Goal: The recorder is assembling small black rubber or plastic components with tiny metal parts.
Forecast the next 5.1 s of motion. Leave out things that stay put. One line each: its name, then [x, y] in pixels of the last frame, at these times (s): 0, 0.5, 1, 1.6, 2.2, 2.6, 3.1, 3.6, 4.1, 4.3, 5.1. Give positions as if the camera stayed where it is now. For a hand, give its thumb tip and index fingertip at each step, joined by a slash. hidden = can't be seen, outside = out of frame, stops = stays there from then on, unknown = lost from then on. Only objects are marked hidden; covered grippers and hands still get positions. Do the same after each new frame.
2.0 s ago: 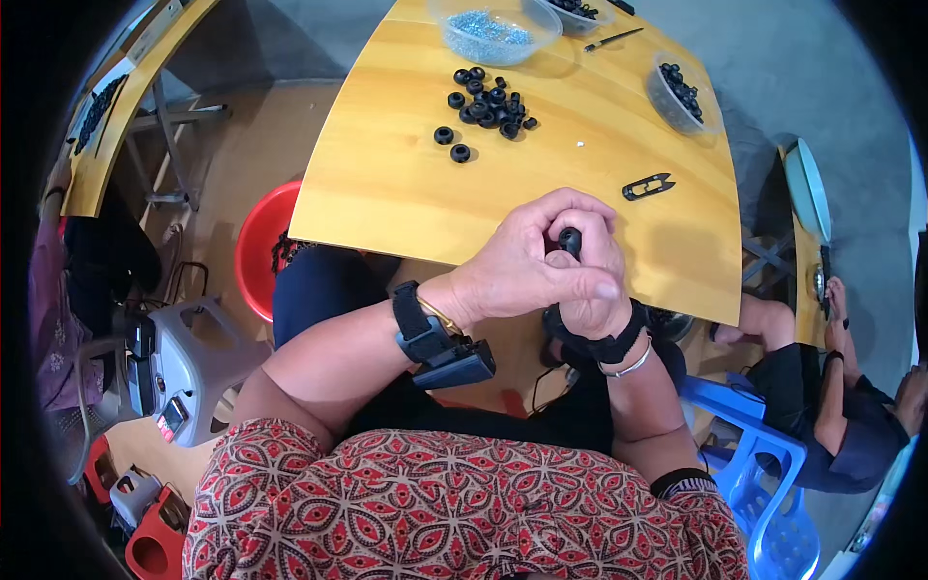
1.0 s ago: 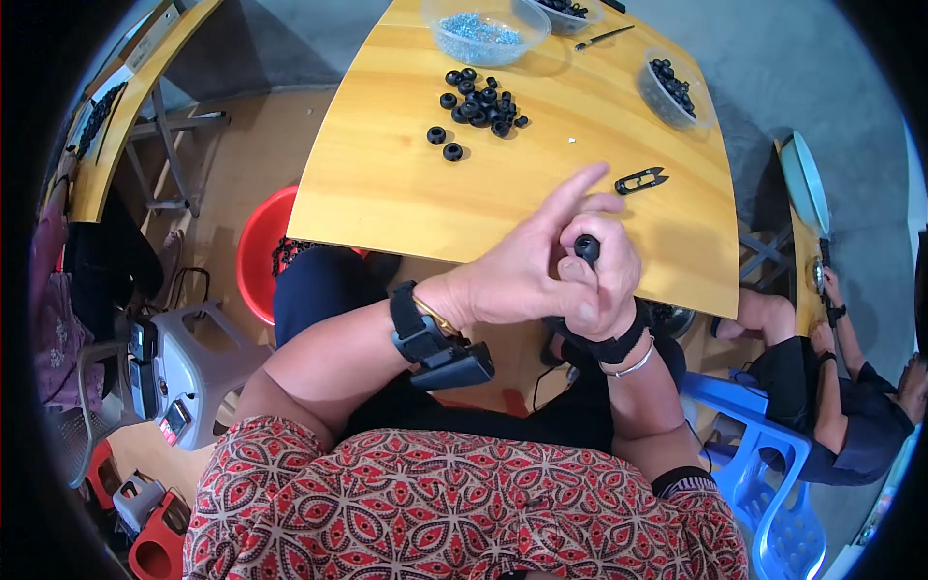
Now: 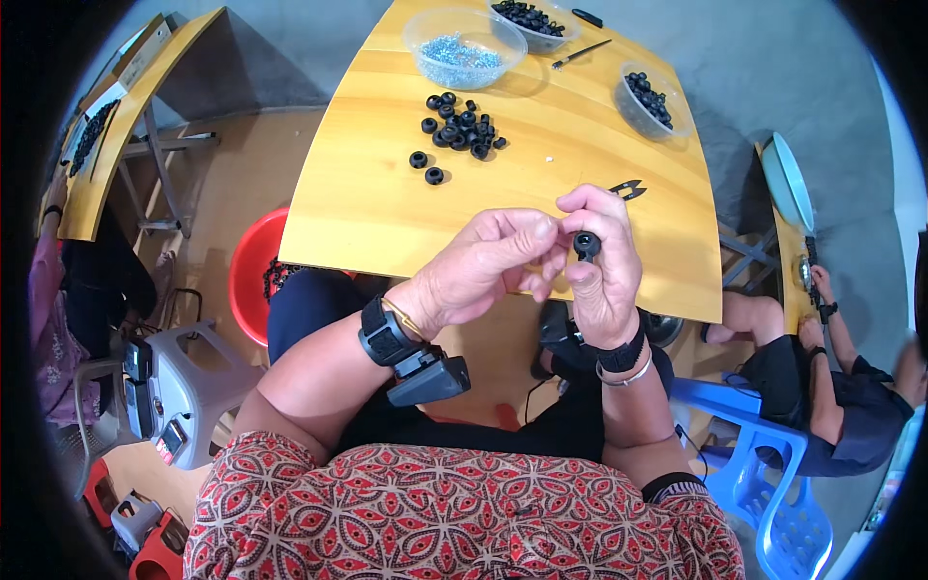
round black plastic ring: [586, 244] [557, 250] [559, 240] [555, 239] [554, 229] [562, 248] [593, 244] [566, 254] [571, 252] [568, 247] [558, 263]
small black plastic sleeve: [586, 258] [575, 252] [566, 247] [568, 239] [569, 252] [570, 260] [568, 266] [567, 271] [570, 266] [565, 262] hidden
left hand: [540, 221]/[566, 247] [550, 234]/[557, 249] [547, 225]/[554, 239] [540, 222]/[554, 236] [539, 217]/[552, 231] [548, 231]/[557, 250] [542, 225]/[554, 231] [595, 333]/[591, 196] [556, 237]/[566, 262] [554, 230]/[567, 252] [605, 297]/[599, 250]
right hand: [574, 270]/[569, 219] [556, 268]/[530, 227] [578, 256]/[527, 212] [561, 248]/[572, 231] [560, 239]/[568, 228] [588, 279]/[550, 203] [581, 266]/[568, 233] [527, 276]/[554, 242] [548, 279]/[559, 223] [552, 272]/[552, 221] [523, 269]/[547, 261]

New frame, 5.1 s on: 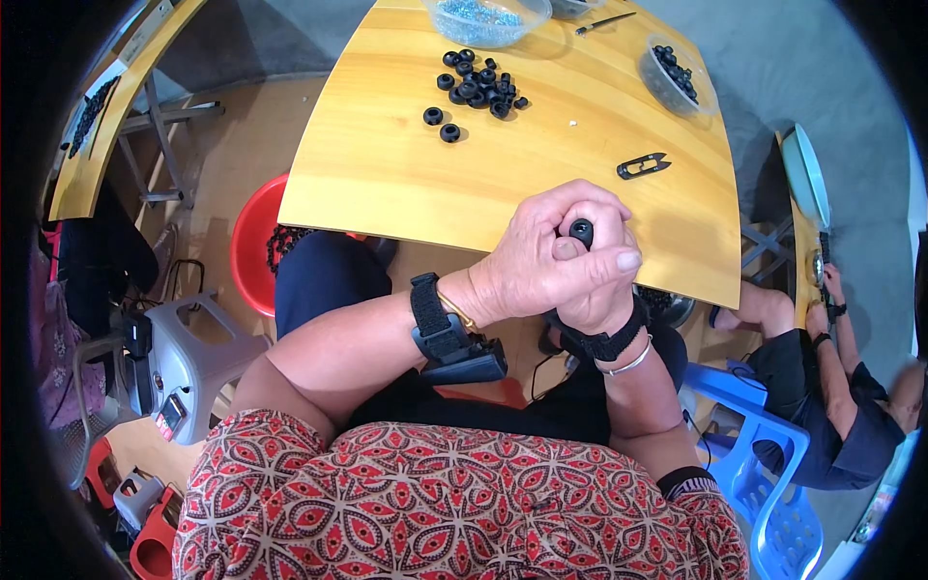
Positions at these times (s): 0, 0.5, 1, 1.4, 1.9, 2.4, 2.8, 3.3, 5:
round black plastic ring: [581, 231] [607, 217] [601, 217] [608, 222] [580, 234] [619, 214] [614, 209] [592, 195] [577, 203]
left hand: [632, 269]/[625, 219] [606, 210]/[625, 191] [582, 189]/[589, 219] [585, 203]/[595, 224] [633, 271]/[633, 220] [623, 211]/[627, 199] [584, 181]/[601, 213] [571, 182]/[596, 189] [566, 185]/[591, 201]
right hand: [544, 236]/[569, 228] [577, 229]/[594, 203] [590, 240]/[582, 181] [592, 237]/[594, 186] [555, 240]/[573, 227] [601, 223]/[600, 206] [636, 220]/[593, 189] [609, 205]/[607, 181] [589, 180]/[579, 193]

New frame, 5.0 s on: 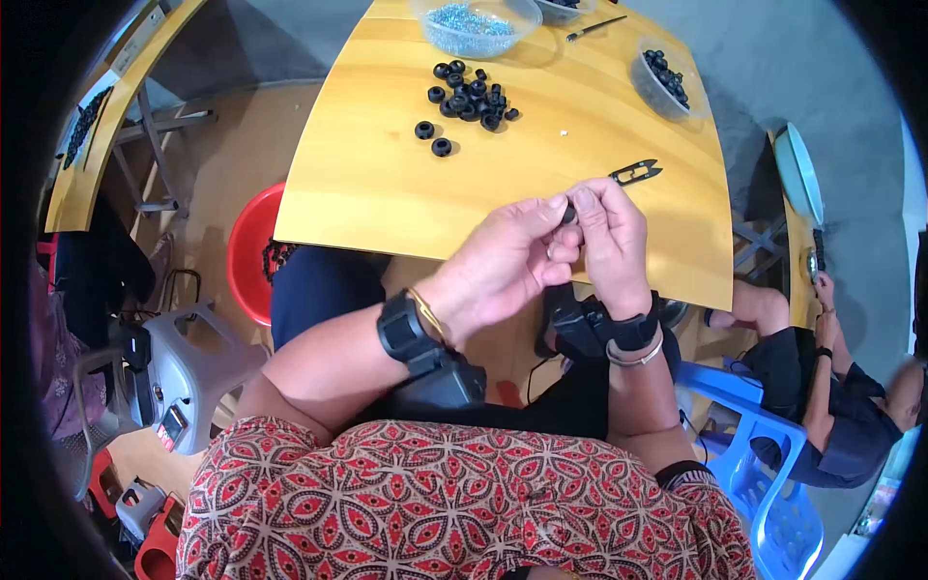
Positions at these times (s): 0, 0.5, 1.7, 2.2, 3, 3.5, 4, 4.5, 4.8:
round black plastic ring: [567, 213] [510, 151] [463, 157] [482, 170] [490, 179] [485, 169] [496, 174] [475, 152] [488, 159]
tiny metal spring: hidden hidden hidden hidden hidden hidden hidden [548, 144] [560, 179]
left hand: [555, 195]/[580, 212] [488, 139]/[519, 149] [451, 147]/[468, 161] [471, 162]/[484, 174] [477, 171]/[496, 179] [472, 161]/[497, 166] [485, 166]/[510, 169] [462, 147]/[495, 143] [474, 157]/[498, 148]
right hand: [578, 190]/[569, 202] [612, 192]/[602, 191] [618, 196]/[614, 202] [600, 113]/[601, 113] [585, 48]/[583, 45] [575, 48]/[573, 42] [576, 53]/[578, 53] [558, 134]/[540, 135] [571, 177]/[559, 159]

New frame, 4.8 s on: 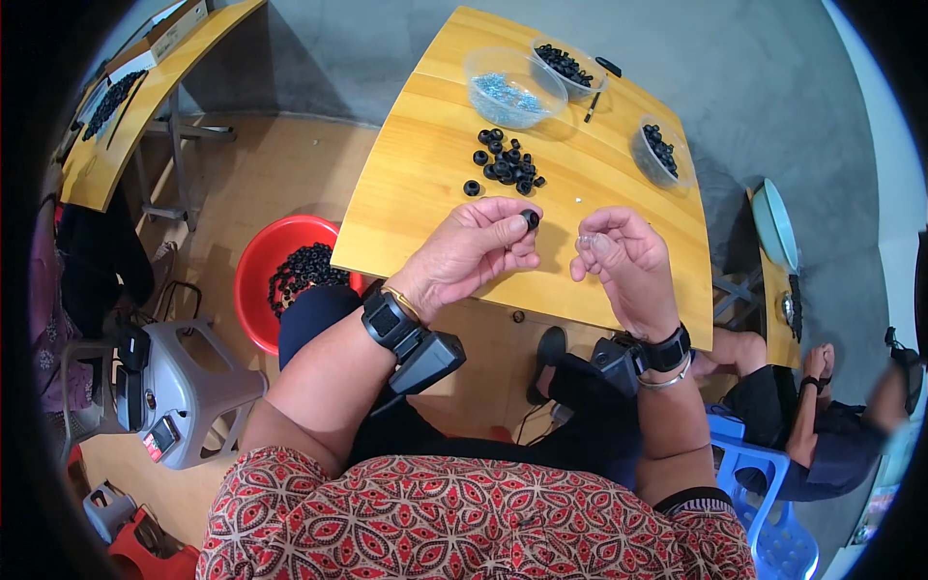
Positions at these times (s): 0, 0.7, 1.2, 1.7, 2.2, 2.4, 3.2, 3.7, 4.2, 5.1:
round black plastic ring: [529, 219] [545, 240] [546, 240] [541, 235] [553, 267] [552, 264] [558, 254] [579, 244] stops
small black plastic sleeve: [539, 181] [539, 181] [539, 181] [539, 181] [539, 181] [539, 181] [603, 240] [611, 241] [600, 246] [597, 244]
tiny metal spring: [586, 239] [560, 235] [556, 241] [546, 235] [551, 241] [553, 244] [562, 254] [583, 245] stops
left hand: [519, 217]/[537, 211] [540, 243]/[545, 234] [540, 242]/[549, 236] [533, 232]/[548, 232] [546, 263]/[558, 264] [547, 260]/[560, 259] [545, 247]/[564, 243] [571, 243]/[584, 242] stops
right hand: [596, 237]/[585, 223] [569, 233]/[570, 229] [560, 240]/[561, 236] [573, 234]/[570, 228] [565, 185]/[562, 177] [551, 181]/[549, 171] [607, 243]/[600, 231] [615, 250]/[610, 235] [602, 251]/[596, 240] [591, 252]/[595, 242]

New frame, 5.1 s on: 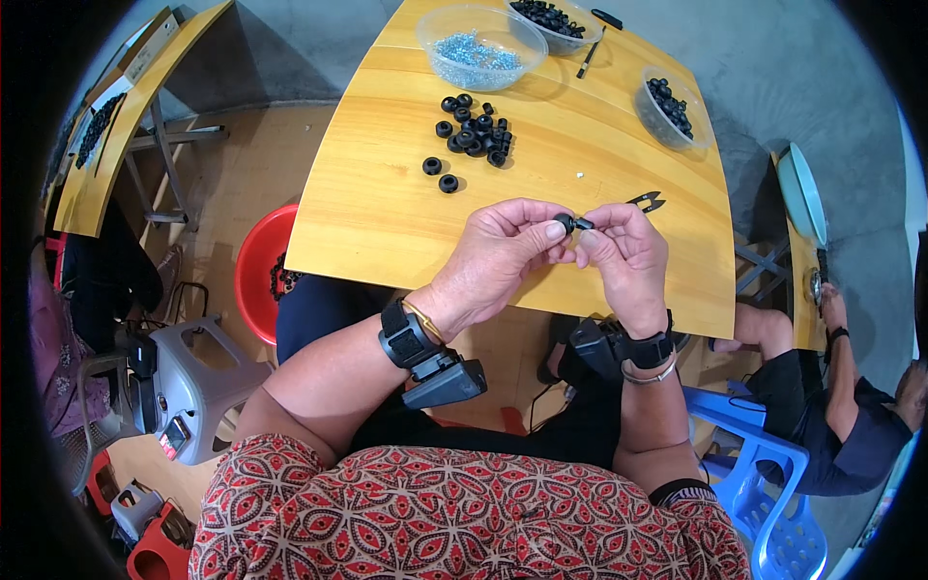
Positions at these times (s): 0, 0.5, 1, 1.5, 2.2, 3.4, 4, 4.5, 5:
small black plastic sleeve: [584, 223] [585, 228] [584, 229] [581, 240] [583, 247] stops
right hand: [582, 231]/[587, 219] [584, 231]/[590, 226] [583, 233]/[590, 224] [584, 247]/[588, 238] [591, 250]/[591, 245] [574, 251]/[584, 251] [573, 252]/[584, 251] [576, 252]/[585, 251] [572, 257]/[575, 214]

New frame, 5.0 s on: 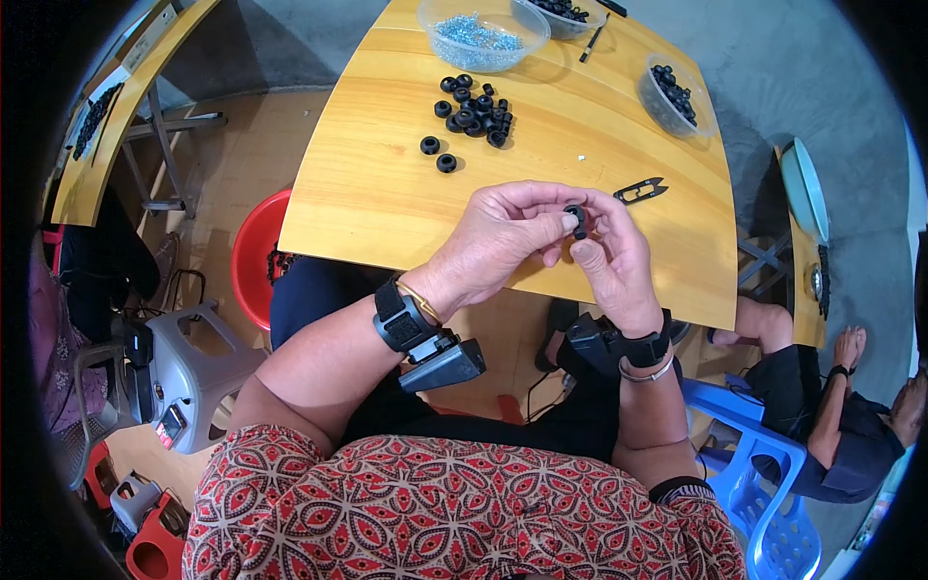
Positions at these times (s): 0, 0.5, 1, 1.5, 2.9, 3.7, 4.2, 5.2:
round black plastic ring: [574, 217] [576, 223] [592, 226] [587, 241] [582, 239] [582, 259] [583, 260] [577, 239]
small black plastic sleeve: [580, 233] [582, 238] [598, 239] hidden [587, 252] [582, 274] [585, 261] [589, 237]
left hand: [571, 219]/[583, 194] [570, 227]/[573, 167] [569, 220]/[583, 187] [599, 324]/[604, 185] [575, 229]/[584, 257] [611, 347]/[624, 209] [622, 293]/[620, 240] [560, 229]/[576, 231]
right hand: [574, 240]/[577, 197] [580, 247]/[566, 197] [603, 251]/[578, 210] [595, 260]/[567, 233] [571, 263]/[570, 215] [555, 285]/[568, 242] [563, 284]/[569, 242] [595, 237]/[591, 226]

